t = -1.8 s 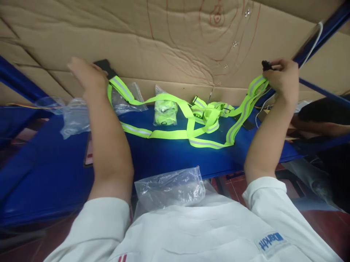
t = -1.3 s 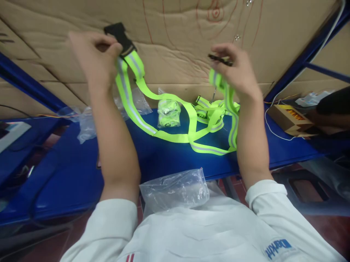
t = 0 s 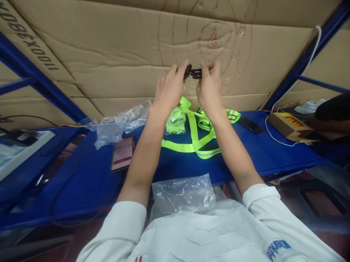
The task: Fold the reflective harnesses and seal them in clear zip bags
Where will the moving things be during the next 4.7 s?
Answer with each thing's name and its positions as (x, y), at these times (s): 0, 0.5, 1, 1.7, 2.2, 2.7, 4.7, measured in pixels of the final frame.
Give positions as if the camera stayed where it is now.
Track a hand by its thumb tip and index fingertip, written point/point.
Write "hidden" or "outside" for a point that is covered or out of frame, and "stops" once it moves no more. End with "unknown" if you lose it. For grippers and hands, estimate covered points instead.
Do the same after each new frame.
neon yellow reflective harness: (192, 124) (193, 126) (193, 127) (193, 127) (194, 112) (194, 112) (193, 109)
left hand: (183, 81)/(189, 61) (183, 81)/(191, 60) (181, 81)/(188, 57) (191, 84)/(194, 65) (196, 79)/(189, 42) (201, 79)/(193, 71) (206, 107)/(206, 94)
right hand: (195, 72)/(195, 59) (193, 75)/(196, 58) (192, 74)/(196, 63) (187, 90)/(188, 64) (190, 67)/(192, 71) (191, 74)/(195, 79) (205, 64)/(208, 72)

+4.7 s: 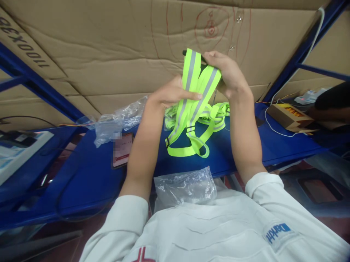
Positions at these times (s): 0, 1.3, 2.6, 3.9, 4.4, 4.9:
neon yellow reflective harness: (191, 102) (185, 111) (190, 100) (190, 115) (199, 106) (211, 94)
left hand: (205, 100)/(204, 86) (196, 103)/(197, 92) (202, 100)/(204, 96) unknown
right hand: (202, 53)/(205, 62) (185, 78)/(187, 81) unknown

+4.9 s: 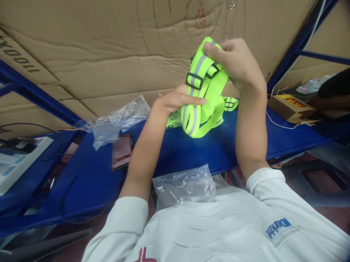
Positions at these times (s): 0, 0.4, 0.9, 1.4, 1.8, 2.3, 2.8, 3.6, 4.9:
neon yellow reflective harness: (204, 89) (198, 73) (192, 86) (181, 88) (190, 78) (191, 70) (195, 63) (196, 60) (191, 76)
left hand: (208, 104)/(210, 94) (209, 99)/(210, 91) (200, 107)/(203, 97) (194, 98)/(192, 85) (198, 92)/(199, 82) (198, 94)/(200, 79) (204, 72)/(203, 74) (205, 78)/(199, 74) unknown
right hand: (200, 47)/(211, 68) (193, 37)/(206, 55) (186, 53)/(194, 68) (176, 80)/(174, 64) (185, 62)/(183, 47) (188, 45)/(193, 42) (190, 43)/(193, 20) (195, 35)/(196, 23) (193, 46)/(195, 58)

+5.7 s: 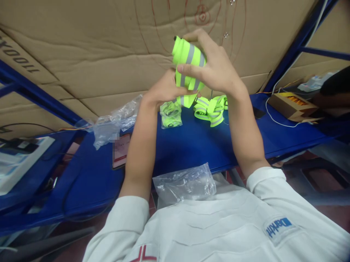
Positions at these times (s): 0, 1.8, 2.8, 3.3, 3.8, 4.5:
neon yellow reflective harness: (189, 67) (189, 50) (154, 35) (135, 22) (198, 82) (179, 58)
clear zip bag: (185, 184) (185, 184) (185, 184) (205, 141) (209, 43) outside
left hand: (202, 94)/(198, 81) (179, 32)/(178, 55) (154, 28)/(160, 34) (133, 17)/(143, 26) (203, 89)/(197, 71) (185, 59)/(171, 51)
right hand: (180, 67)/(180, 46) (188, 31)/(179, 36) (207, 36)/(196, 24) (202, 126)/(199, 132) (199, 48)/(202, 41) (198, 39)/(192, 34)

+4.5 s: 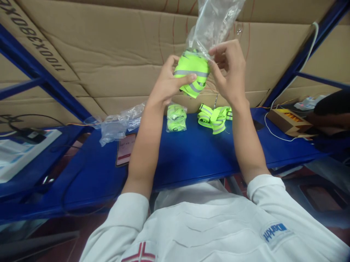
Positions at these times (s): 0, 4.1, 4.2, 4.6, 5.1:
neon yellow reflective harness: (192, 73) (185, 41) (190, 70) (192, 118) (186, 109)
clear zip bag: (213, 25) (196, 41) (196, 65) (192, 109) (187, 97)
left hand: (198, 74)/(186, 66) (223, 79)/(222, 90) unknown
right hand: (211, 61)/(207, 57) (202, 57)/(199, 45) (207, 62)/(207, 66) (193, 101)/(194, 98) (204, 94)/(205, 94)

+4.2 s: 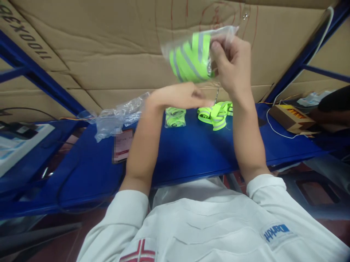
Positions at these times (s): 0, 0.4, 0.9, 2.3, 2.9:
neon yellow reflective harness: (190, 58) (192, 113) (185, 103) (175, 92) (175, 99)
clear zip bag: (197, 53) (192, 104) (186, 90) (176, 78) (180, 87)
right hand: (210, 49)/(210, 54) (194, 94)/(195, 90) (205, 87)/(207, 87) (198, 63)/(206, 67) (195, 89)/(197, 87)

